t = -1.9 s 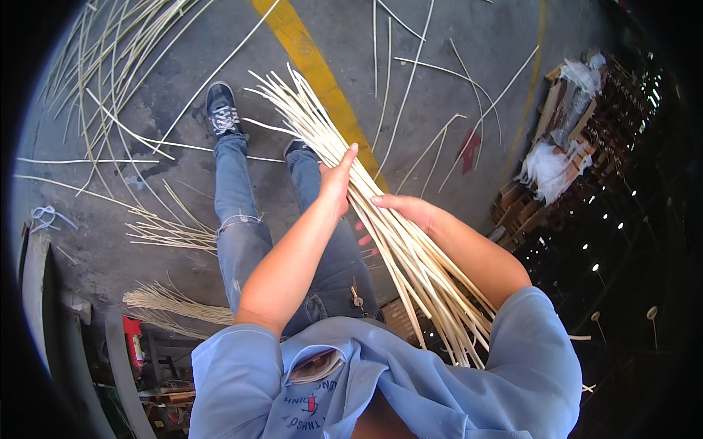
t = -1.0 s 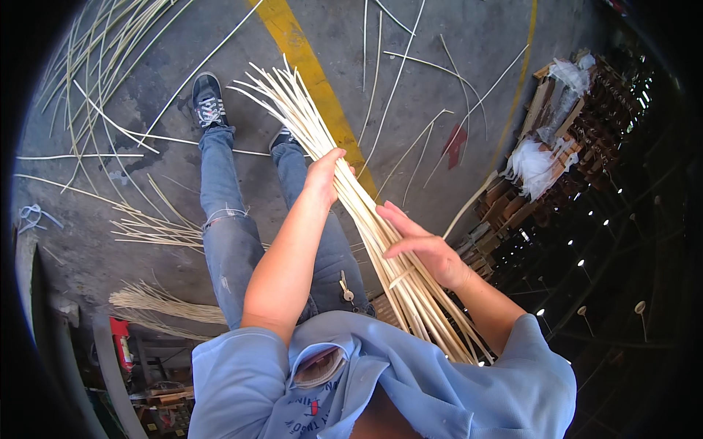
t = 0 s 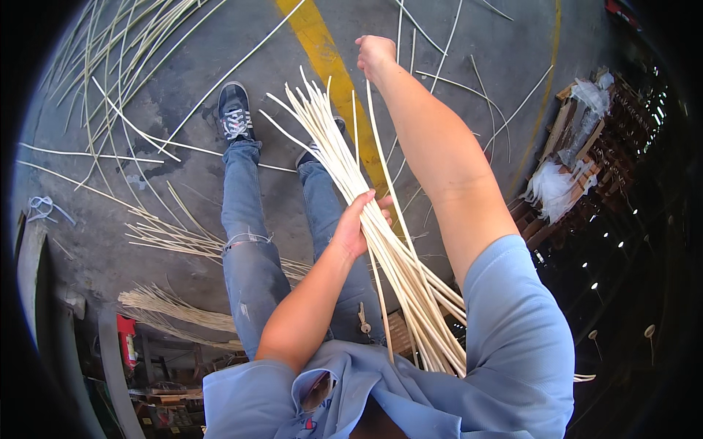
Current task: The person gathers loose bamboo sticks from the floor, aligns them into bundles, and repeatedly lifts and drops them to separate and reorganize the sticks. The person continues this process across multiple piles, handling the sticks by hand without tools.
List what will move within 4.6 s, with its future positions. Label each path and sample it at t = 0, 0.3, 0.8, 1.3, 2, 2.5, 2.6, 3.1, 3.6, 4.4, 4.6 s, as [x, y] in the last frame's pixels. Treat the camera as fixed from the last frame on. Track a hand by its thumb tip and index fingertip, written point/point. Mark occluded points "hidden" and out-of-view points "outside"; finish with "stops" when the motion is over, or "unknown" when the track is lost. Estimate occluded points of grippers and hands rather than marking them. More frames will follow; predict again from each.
bundle of pale bamboo sticks: [380, 236] [358, 221] [354, 212] [380, 224] [395, 237] [398, 239] [395, 227] [407, 235] [404, 246] [392, 240] [395, 242]
single pale bamboo stick: [387, 176] [360, 155] [373, 162] [368, 133] hidden hidden hidden hidden hidden hidden hidden
left hand: [372, 190]/[374, 191] [358, 205]/[371, 198] [357, 207]/[370, 197] [378, 180]/[376, 183] [382, 195]/[377, 200] [386, 191]/[366, 196] [376, 177]/[359, 185] [387, 181]/[365, 189] [402, 215]/[383, 213] [379, 189]/[361, 192] [377, 190]/[351, 190]
right hand: [362, 36]/[356, 38] [365, 2]/[366, 14] outside/[427, 6] [403, 245]/[368, 263] [416, 299]/[405, 282] [425, 292]/[392, 293] [424, 269]/[385, 279] [430, 279]/[398, 286] [432, 317]/[409, 318] [410, 298]/[387, 293] [411, 300]/[395, 294]

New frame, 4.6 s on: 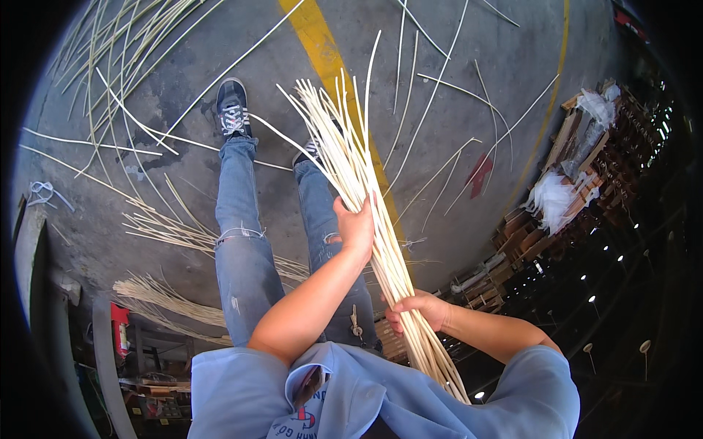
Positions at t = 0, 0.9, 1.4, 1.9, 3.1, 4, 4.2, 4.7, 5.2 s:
bundle of pale bamboo sticks: [383, 247] [366, 236] [349, 218] [371, 240] [494, 319] [443, 340] [425, 337] [366, 341] [383, 344]
left hand: [368, 193]/[342, 192] [332, 124]/[325, 129] [307, 65]/[297, 62] [305, 173]/[295, 161] unknown
right hand: [395, 307]/[380, 300] [390, 319]/[386, 315] [388, 326]/[381, 318] [400, 323]/[393, 316] [448, 343]/[473, 289] [348, 372]/[355, 360] [334, 369]/[340, 359] [290, 363]/[291, 357] [299, 363]/[301, 358]

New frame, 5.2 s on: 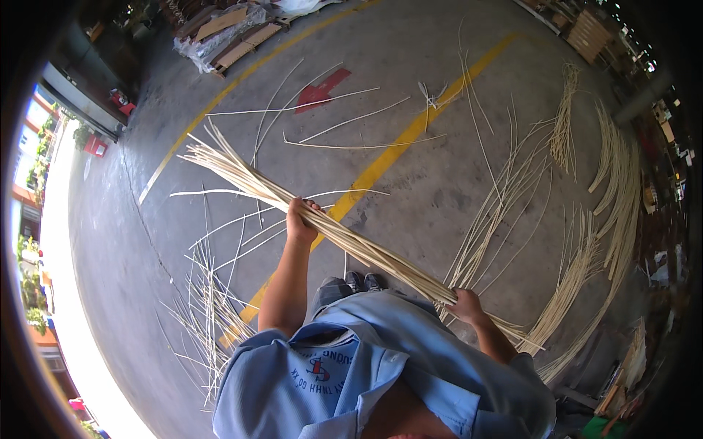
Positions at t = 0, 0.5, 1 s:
bundle of pale bamboo sticks: [354, 244] [288, 206] [207, 107]
left hand: [300, 196]/[303, 201] [225, 182]/[229, 187] [122, 144]/[124, 144]
right hand: [444, 306]/[449, 297] [395, 230]/[397, 217] [363, 147]/[372, 136]

